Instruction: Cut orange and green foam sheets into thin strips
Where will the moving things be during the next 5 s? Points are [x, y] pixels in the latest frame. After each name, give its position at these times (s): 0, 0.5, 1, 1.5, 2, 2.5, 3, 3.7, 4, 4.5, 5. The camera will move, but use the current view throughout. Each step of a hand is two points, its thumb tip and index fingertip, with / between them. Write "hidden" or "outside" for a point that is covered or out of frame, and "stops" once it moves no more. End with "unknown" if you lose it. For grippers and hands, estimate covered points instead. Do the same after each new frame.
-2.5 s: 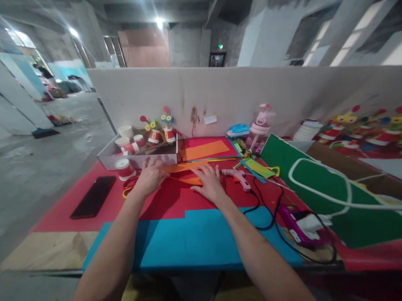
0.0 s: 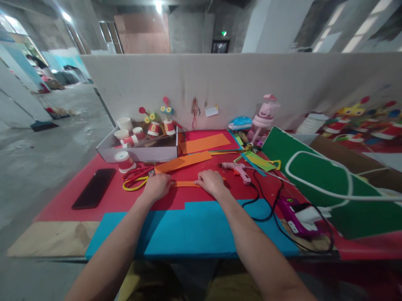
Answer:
left hand: [172, 182]/[168, 185] [173, 181]/[169, 184] [172, 181]/[169, 185] [172, 181]/[170, 185] [171, 182]/[169, 184] [172, 180]/[184, 175] [174, 183]/[191, 182] [175, 186]/[189, 183] [174, 185]/[189, 183] [174, 184]/[189, 183] [174, 184]/[182, 183]
right hand: [194, 182]/[200, 183] [215, 183]/[217, 184] [217, 182]/[219, 184] [217, 183]/[220, 184] [217, 182]/[219, 182] [217, 181]/[219, 182] [217, 181]/[219, 182] [181, 207]/[186, 185] [190, 205]/[194, 184] [208, 194]/[213, 180] [174, 189]/[179, 173]

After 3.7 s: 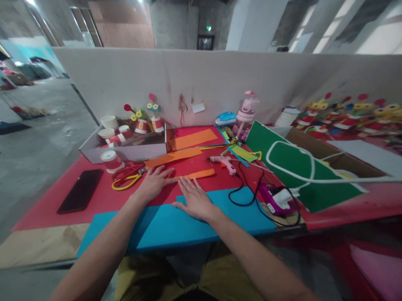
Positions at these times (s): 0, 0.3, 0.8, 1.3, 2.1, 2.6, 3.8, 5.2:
left hand: [166, 182]/[179, 178] [165, 181]/[179, 178] [164, 180]/[180, 178] [165, 180]/[172, 179] [148, 182]/[144, 187] [147, 179]/[143, 182] [163, 200]/[154, 183] [184, 201]/[180, 180]
right hand: [173, 201]/[176, 180] [181, 198]/[184, 179] [197, 187]/[202, 174] [165, 184]/[169, 169] [162, 196]/[162, 179] unknown

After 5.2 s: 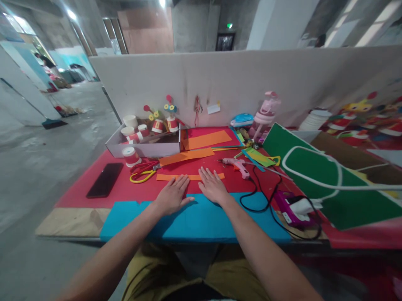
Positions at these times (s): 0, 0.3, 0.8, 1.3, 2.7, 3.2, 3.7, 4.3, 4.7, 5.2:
narrow folded orange strip: [191, 177] [190, 177] [192, 176] [179, 145] [185, 162] [185, 166] [189, 173] [185, 164] [184, 165] [205, 151]
left hand: [194, 199]/[191, 179] [170, 197]/[169, 179] [184, 182]/[183, 174] [178, 158]/[173, 160] [189, 165]/[189, 172] [190, 170]/[187, 179] [191, 180]/[186, 188] [189, 171]/[186, 180] [190, 167]/[187, 174] [194, 177]/[192, 183]
right hand: [200, 183]/[199, 170] [200, 183]/[199, 170] [198, 181]/[199, 169] [195, 149]/[193, 150] [185, 159]/[186, 166] [188, 159]/[191, 164] [207, 149]/[210, 154] [217, 143]/[217, 150] [185, 160]/[186, 163] [206, 147]/[208, 155]

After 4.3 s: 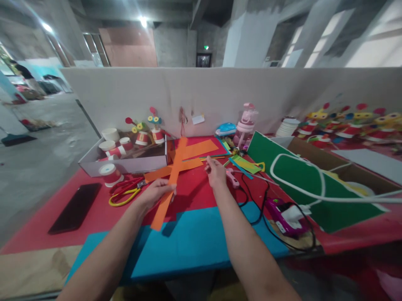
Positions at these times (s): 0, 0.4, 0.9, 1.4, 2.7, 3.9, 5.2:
narrow folded orange strip: [173, 180] [171, 180] [193, 164] [177, 179] [175, 176] [190, 168] [178, 168]
left hand: [177, 188]/[174, 198] [179, 183]/[176, 190] [183, 194]/[182, 201] [171, 177]/[168, 186] [174, 178]/[169, 181] [175, 182]/[170, 181] [161, 170]/[157, 177]
right hand: [204, 155]/[205, 162] [173, 175]/[174, 178] [193, 160]/[196, 168] [179, 172]/[180, 177] [176, 172]/[176, 175] [186, 165]/[190, 167] [189, 162]/[193, 169]

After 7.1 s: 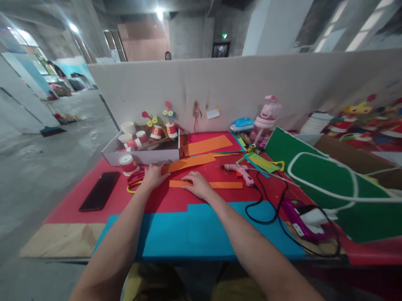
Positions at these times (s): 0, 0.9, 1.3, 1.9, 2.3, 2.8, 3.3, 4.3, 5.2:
wide orange strip: [188, 163] [193, 164] [193, 163] [195, 169] stops
red utility knife: hidden hidden hidden [153, 168] [151, 179] [157, 188] [159, 190] [159, 191] [161, 194]
left hand: [168, 173]/[167, 162] [181, 163]/[185, 162] [189, 165]/[187, 161] [156, 173]/[156, 166] [151, 184]/[149, 175] [152, 191]/[155, 182] [153, 192]/[160, 185] [153, 193]/[160, 187] [155, 196]/[161, 189]

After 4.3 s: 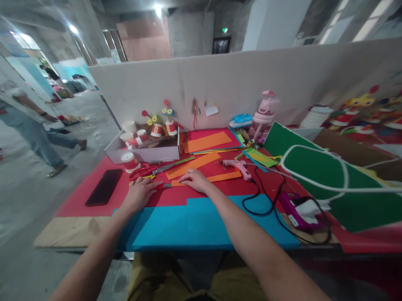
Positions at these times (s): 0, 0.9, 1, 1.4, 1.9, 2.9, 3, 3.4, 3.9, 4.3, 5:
narrow folded orange strip: [208, 179] [208, 179] [208, 180] [207, 183] [206, 184] [206, 183] [206, 184] [206, 183] [201, 184] stops
red utility knife: [160, 186] [161, 190] [163, 190] [159, 189] [161, 188] [168, 191] [170, 190] [174, 188] [168, 189] [170, 189] [171, 191]
left hand: [154, 189]/[160, 183] [156, 191]/[162, 185] [157, 191]/[163, 184] [153, 190]/[159, 184] [157, 190]/[163, 183] [163, 192]/[169, 185] [164, 192]/[170, 185] [168, 191]/[173, 186] [163, 190]/[168, 184] [163, 190]/[169, 184] [165, 192]/[170, 186]
right hand: [181, 182]/[177, 181] [181, 182]/[178, 182] [181, 182]/[178, 182] [187, 178]/[183, 178] [191, 182]/[187, 182] [190, 181]/[187, 182] [190, 181]/[187, 182] [190, 181]/[186, 182] [188, 179]/[183, 176] [204, 184]/[200, 184] [202, 184]/[200, 183]

